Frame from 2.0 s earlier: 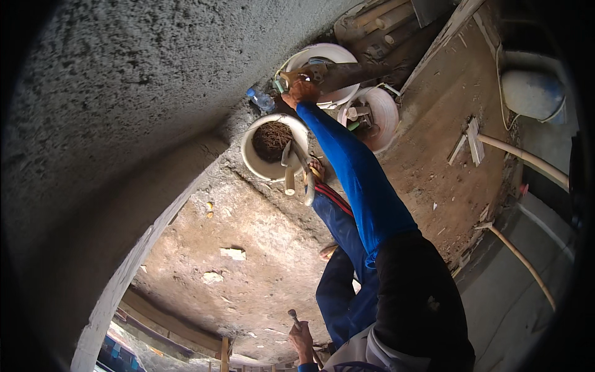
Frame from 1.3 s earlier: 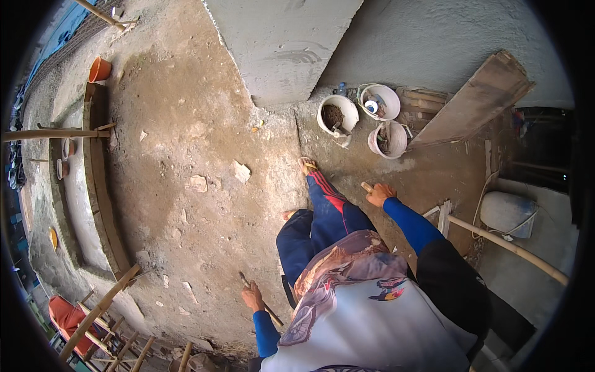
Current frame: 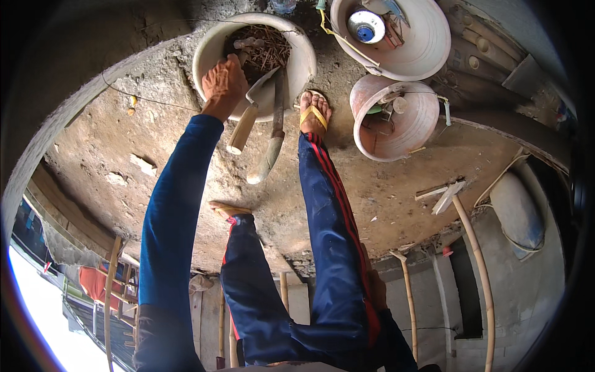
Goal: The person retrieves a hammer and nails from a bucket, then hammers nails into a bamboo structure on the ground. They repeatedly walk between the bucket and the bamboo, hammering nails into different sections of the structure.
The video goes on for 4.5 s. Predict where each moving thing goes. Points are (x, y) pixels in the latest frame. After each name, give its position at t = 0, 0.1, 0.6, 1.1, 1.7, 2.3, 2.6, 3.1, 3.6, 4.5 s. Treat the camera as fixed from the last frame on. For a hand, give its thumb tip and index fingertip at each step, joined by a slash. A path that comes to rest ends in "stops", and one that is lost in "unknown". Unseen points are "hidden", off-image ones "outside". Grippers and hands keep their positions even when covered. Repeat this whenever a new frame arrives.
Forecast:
wooden-handled hammer: (237, 60) (244, 51) (229, 78) (229, 78) (229, 78) (229, 78) (229, 78) (229, 78) (229, 78) (183, 235)
hand saw: (366, 260) (368, 257) (378, 243) hidden hidden hidden hidden hidden hidden (381, 249)
small bunch of rusty nails: hidden hidden hidden (284, 50) (273, 72) (270, 66) (266, 69) (268, 72) (269, 71) hidden
left hand: (234, 66)/(230, 62) (237, 62)/(231, 55) (278, 54)/(280, 50) (282, 48)/(281, 46) (263, 52)/(276, 53) (255, 53)/(267, 54) (256, 55)/(265, 56) (267, 57)/(280, 61) (268, 75)/(267, 56) (205, 204)/(215, 210)
right hand: (359, 275)/(365, 267) (361, 275)/(366, 268) (373, 274)/(378, 269) unknown

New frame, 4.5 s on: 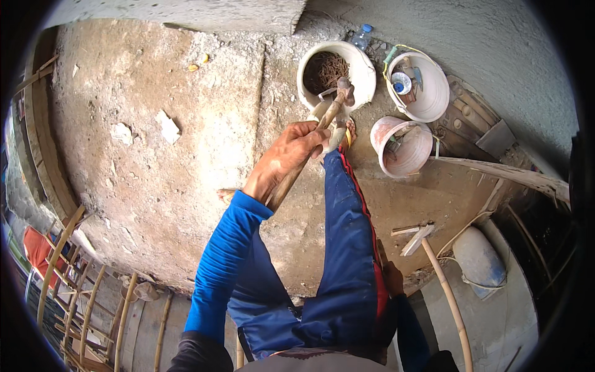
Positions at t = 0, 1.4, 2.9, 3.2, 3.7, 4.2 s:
wooden-handled hammer: (313, 139) (117, 340) (90, 304) (77, 297) (71, 290) (72, 288)
hand saw: (380, 251) (96, 198) (65, 258) (56, 255) (50, 271) (55, 278)
left hand: (324, 131)/(320, 144) (119, 329)/(119, 331) (90, 299)/(92, 300) (77, 292)/(79, 293) (72, 287)/(73, 286) (73, 286)/(74, 285)
right hand: (378, 271)/(384, 268) (97, 207)/(97, 190) (62, 258)/(61, 255) (53, 257)/(53, 253) (44, 270)/(44, 268) (46, 278)/(47, 276)

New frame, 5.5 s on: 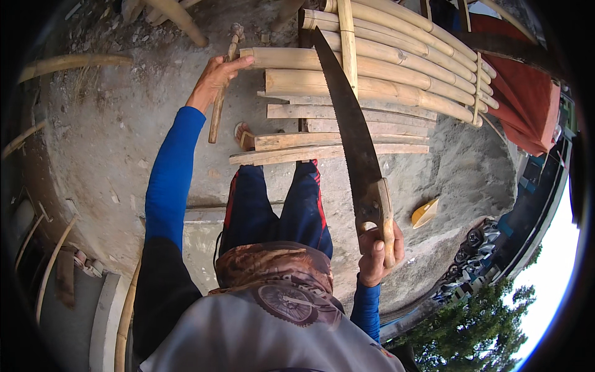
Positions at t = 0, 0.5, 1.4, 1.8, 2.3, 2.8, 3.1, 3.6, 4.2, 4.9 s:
wooden-handled hammer: (222, 86) (216, 86) (226, 89) (226, 89) (227, 90) (231, 90) (230, 90) (226, 89) (246, 83) (253, 65)
hand saw: (357, 149) (323, 128) (312, 135) (309, 132) (308, 134) (304, 91) (308, 110) (307, 83) (399, 148) (405, 161)
bamboo pole: (370, 68) (359, 65) (362, 65) (363, 67) (365, 67) (368, 68) (367, 67) (374, 68) (400, 75) (386, 71)
left hand: (252, 61)/(236, 69) (242, 59)/(230, 71) (248, 55)/(244, 66) (247, 55)/(239, 66) (246, 54)/(238, 66) (247, 53)/(240, 68) (246, 51)/(240, 67) (246, 53)/(232, 69) (282, 55)/(273, 62) (291, 67)/(269, 64)
right hand: (379, 242)/(386, 217) (348, 212)/(358, 188) (324, 219)/(338, 199) (316, 213)/(332, 194) (313, 206)/(330, 189) (312, 175)/(326, 158) (317, 187)/(331, 170) (316, 156)/(332, 139) (388, 271)/(404, 245) (383, 179)/(401, 175)

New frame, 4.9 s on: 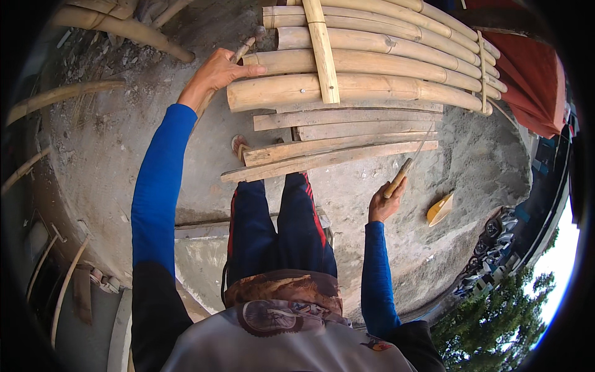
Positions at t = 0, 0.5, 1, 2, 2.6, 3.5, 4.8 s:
wooden-handled hammer: (221, 79) (211, 81) (206, 150) (271, 99) (348, 131) (349, 162) (331, 100)
hand saw: (410, 162) (370, 139) (355, 131) stops
single nail: hidden hidden hidden hidden (264, 37) (307, 42) hidden
bamboo pole: (372, 62) (352, 61) stops
left hand: (261, 75)/(241, 75) (233, 65)/(229, 78) (213, 144)/(227, 148) (224, 128)/(252, 107) (276, 51)/(283, 46) (308, 51)/(317, 49) (316, 59)/(318, 53)
right hand: (387, 184)/(406, 178) (342, 157)/(363, 144) (270, 195)/(270, 171) (258, 154)/(266, 144) (291, 153)/(308, 146) (299, 180)/(315, 173) (317, 149)/(352, 119)

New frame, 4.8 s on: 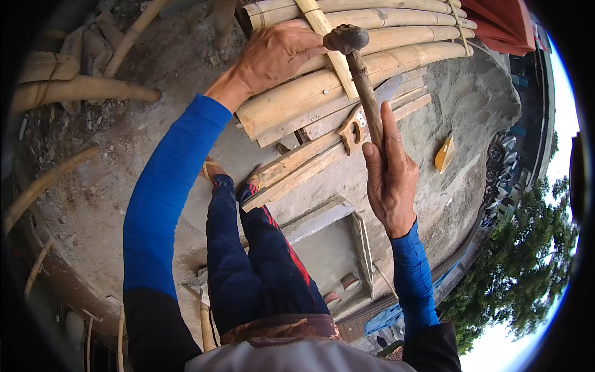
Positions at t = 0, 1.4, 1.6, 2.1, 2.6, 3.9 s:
wooden-handled hammer: (366, 93) (409, 99) (385, 83) (473, 147) (397, 105) (377, 82)
left hand: (325, 49)/(323, 41) (330, 51)/(324, 42) (330, 52)/(323, 43) (329, 50)/(327, 41) (283, 69)/(258, 49) (281, 73)/(245, 80)
right hand: (368, 149)/(395, 108) (376, 143)/(386, 113) (381, 148)/(393, 114) (388, 147)/(402, 114) (380, 149)/(385, 127) (370, 129)/(379, 100)

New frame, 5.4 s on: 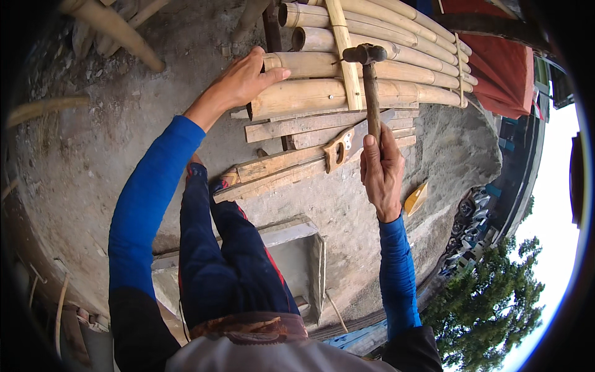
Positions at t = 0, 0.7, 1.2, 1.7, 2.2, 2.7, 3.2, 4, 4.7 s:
wooden-handled hammer: (372, 100) (381, 120) (398, 102) (429, 135) (355, 99) (375, 101) (456, 143) (423, 122) (347, 104)
left hand: (291, 73)/(259, 68) (289, 75)/(257, 69) (293, 74)/(260, 65) (292, 74)/(258, 55) (291, 71)/(258, 62) (292, 72)/(260, 69) (291, 73)/(256, 63) (291, 73)/(255, 60) (291, 71)/(257, 57)
right hand: (375, 137)/(373, 121) (376, 139)/(365, 125) (386, 155)/(392, 128) (378, 148)/(382, 130) (356, 136)/(359, 139) (370, 141)/(368, 148) (372, 154)/(370, 157) (375, 154)/(367, 157) (347, 133)/(345, 153)

